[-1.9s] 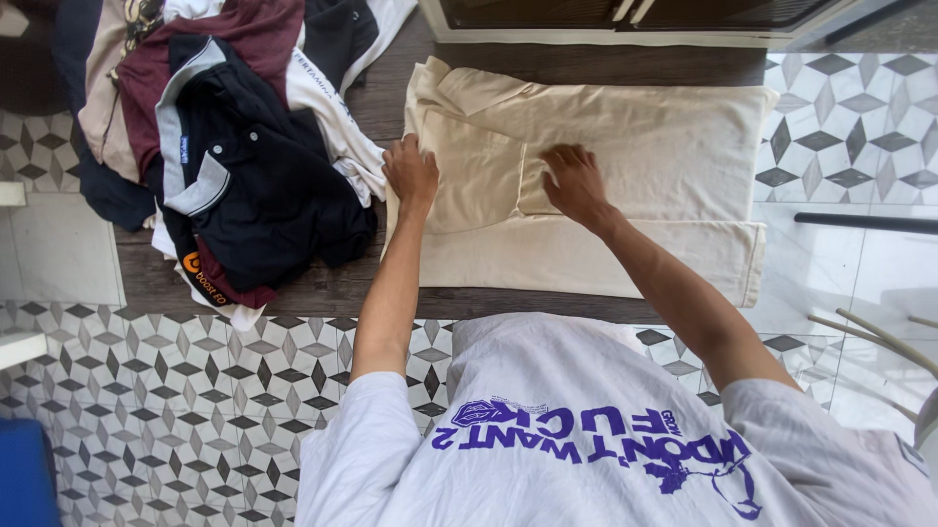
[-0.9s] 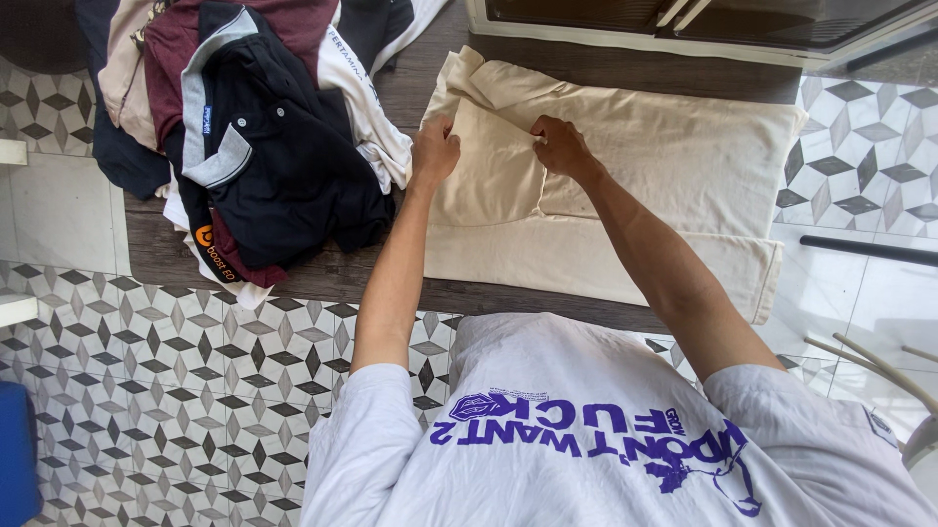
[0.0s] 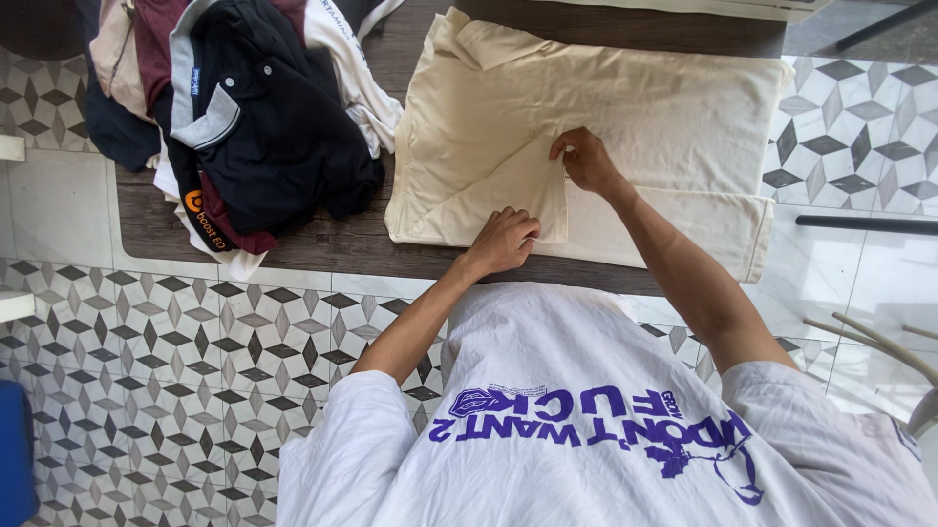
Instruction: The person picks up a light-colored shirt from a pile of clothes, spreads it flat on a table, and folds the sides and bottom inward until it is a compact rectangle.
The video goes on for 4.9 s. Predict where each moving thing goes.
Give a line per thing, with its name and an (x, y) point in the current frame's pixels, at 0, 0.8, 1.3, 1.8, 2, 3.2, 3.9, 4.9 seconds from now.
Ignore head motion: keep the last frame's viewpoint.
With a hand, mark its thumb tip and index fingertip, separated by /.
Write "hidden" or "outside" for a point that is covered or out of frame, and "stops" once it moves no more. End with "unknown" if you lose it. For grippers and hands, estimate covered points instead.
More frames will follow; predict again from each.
left hand: (527, 242)/(531, 236) (431, 229)/(426, 224) (426, 221)/(426, 214) (491, 199)/(489, 188) (485, 197)/(486, 191) (537, 173)/(532, 173) (534, 176)/(532, 164) (496, 219)/(487, 182)
right hand: (573, 158)/(558, 156) (555, 225)/(577, 209) (565, 232)/(575, 227) (544, 179)/(531, 160) (538, 174)/(534, 169) (567, 235)/(574, 242) (551, 167)/(543, 143) (533, 250)/(527, 217)

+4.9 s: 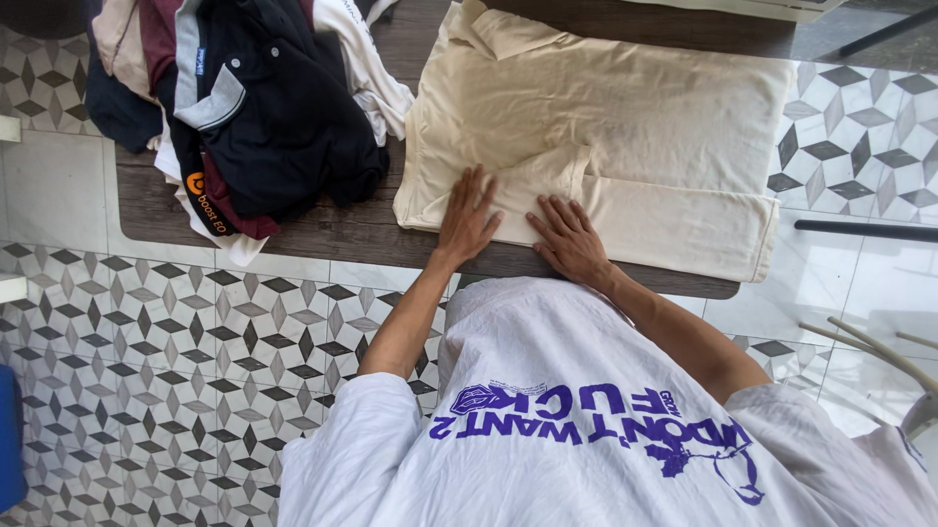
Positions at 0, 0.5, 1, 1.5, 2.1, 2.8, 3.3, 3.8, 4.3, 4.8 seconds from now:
left hand: (498, 215)/(490, 177) (407, 234)/(405, 219) (415, 212)/(417, 204) (420, 217)/(419, 206) (430, 223)/(428, 210) (448, 232)/(446, 199) (468, 228)/(463, 191) (461, 141)/(459, 111) (466, 73)/(480, 21) (468, 53)/(469, 38)
right hand: (534, 246)/(528, 213) (489, 237)/(484, 220) (484, 244)/(475, 217) (482, 229)/(476, 220) (516, 220)/(507, 196) (538, 209)/(539, 175) (549, 224)/(554, 191) (618, 175)/(625, 145) (708, 105)/(713, 76) (719, 101)/(712, 78)

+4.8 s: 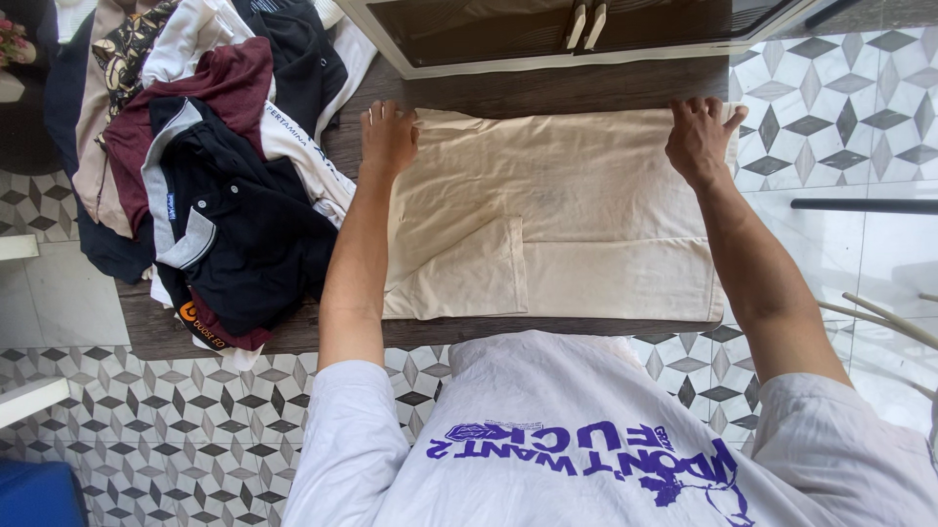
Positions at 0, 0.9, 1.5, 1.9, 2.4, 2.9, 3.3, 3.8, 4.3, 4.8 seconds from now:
cream T-shirt: (551, 215) (545, 220) (539, 260) (536, 256) (534, 259) (532, 256) (534, 257) (536, 226) (544, 229) (544, 229)
left hand: (414, 132)/(412, 117) (398, 113)/(394, 100) (391, 215)/(382, 196) (402, 261)/(395, 241) (415, 290)/(404, 278) (461, 204)/(464, 180) (466, 197)/(455, 197) (467, 176)/(462, 165) (538, 226)/(535, 191) (538, 222)/(535, 186)
right hand: (686, 127)/(675, 104) (696, 122)/(694, 119) (711, 204)/(700, 204) (695, 239)/(687, 236) (689, 261)/(680, 251) (678, 199)/(671, 176) (677, 191)/(674, 190) (674, 149)/(686, 129) (561, 211)/(564, 175) (672, 180)/(692, 149)

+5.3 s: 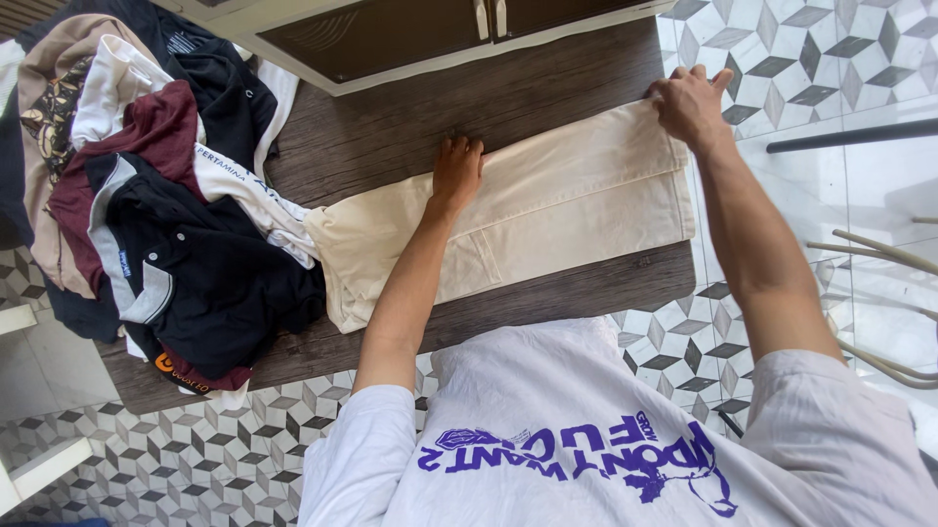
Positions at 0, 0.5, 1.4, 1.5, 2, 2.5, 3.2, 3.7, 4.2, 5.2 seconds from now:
cream T-shirt: (501, 217) (495, 209) (493, 223) (493, 223) (493, 223) (493, 223) (493, 223) (493, 223) (507, 214) (537, 205)
left hand: (482, 157)/(476, 148) (478, 163)/(469, 138) (510, 216)/(503, 180) (510, 217)/(503, 181) (531, 194)/(520, 159) (529, 198)/(520, 163) (533, 236)/(528, 200) (518, 245)/(514, 209) (503, 245)/(482, 207) (381, 208)/(372, 169)
right hand: (658, 103)/(650, 92) (631, 86)/(642, 60) (625, 158)/(641, 120) (631, 159)/(643, 123) (527, 181)/(521, 147) (627, 152)/(646, 113) (565, 216)/(570, 179) (609, 203)/(631, 167) (545, 231)/(545, 194) (551, 192)/(543, 161)

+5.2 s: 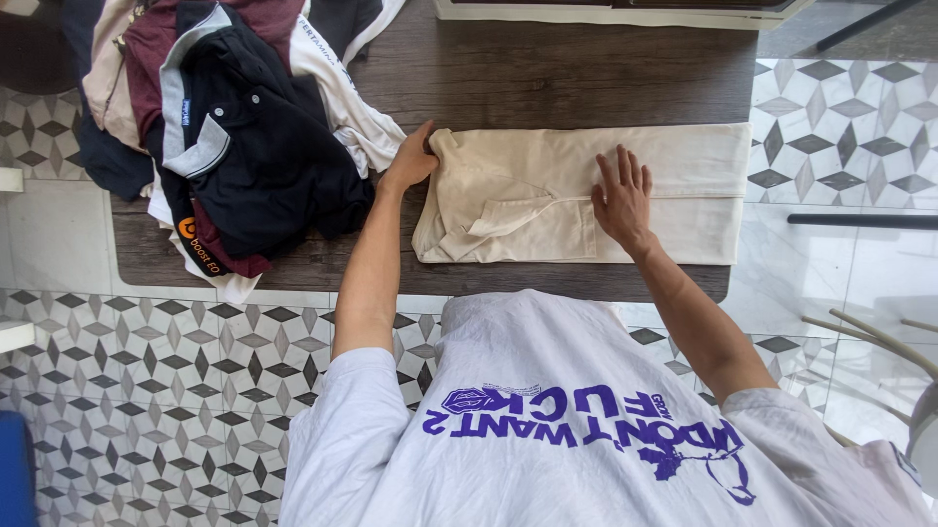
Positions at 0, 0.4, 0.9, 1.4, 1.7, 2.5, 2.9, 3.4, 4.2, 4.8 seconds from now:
left hand: (432, 159)/(436, 119) (442, 150)/(438, 130) (421, 143)/(425, 134) (436, 135)/(428, 146) (442, 140)/(437, 150) (433, 141)/(420, 132) (454, 163)/(438, 129) (505, 170)/(496, 134) (472, 171)/(453, 138) (474, 215)/(448, 225)
right hand: (600, 186)/(602, 155) (599, 185)/(601, 155) (599, 188)/(601, 158) (560, 196)/(560, 168) (505, 236)/(493, 205) (513, 247)/(494, 221) (514, 248)/(494, 223) (562, 175)/(577, 139) (587, 167)/(603, 136) (510, 241)/(491, 209)

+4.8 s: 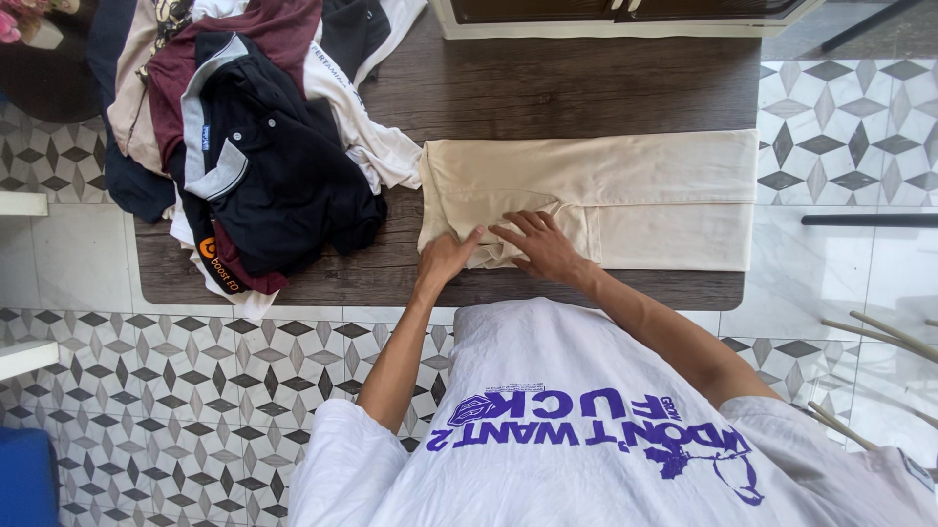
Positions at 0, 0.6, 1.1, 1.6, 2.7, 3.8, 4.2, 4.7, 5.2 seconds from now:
left hand: (480, 231)/(455, 241) (485, 235)/(477, 235) (468, 247)/(469, 201) (450, 220)/(456, 198) (446, 155)/(442, 154) (440, 159)/(435, 157) (441, 170)/(441, 158) (463, 173)/(464, 151) (527, 213)/(534, 210)
right hand: (516, 256)/(497, 225) (502, 249)/(498, 221) (498, 237)/(505, 225) (519, 196)/(533, 189) (565, 172)/(561, 168) (568, 164)/(593, 162) (575, 195)/(601, 174) (580, 221)/(598, 185) (583, 231)/(597, 182)

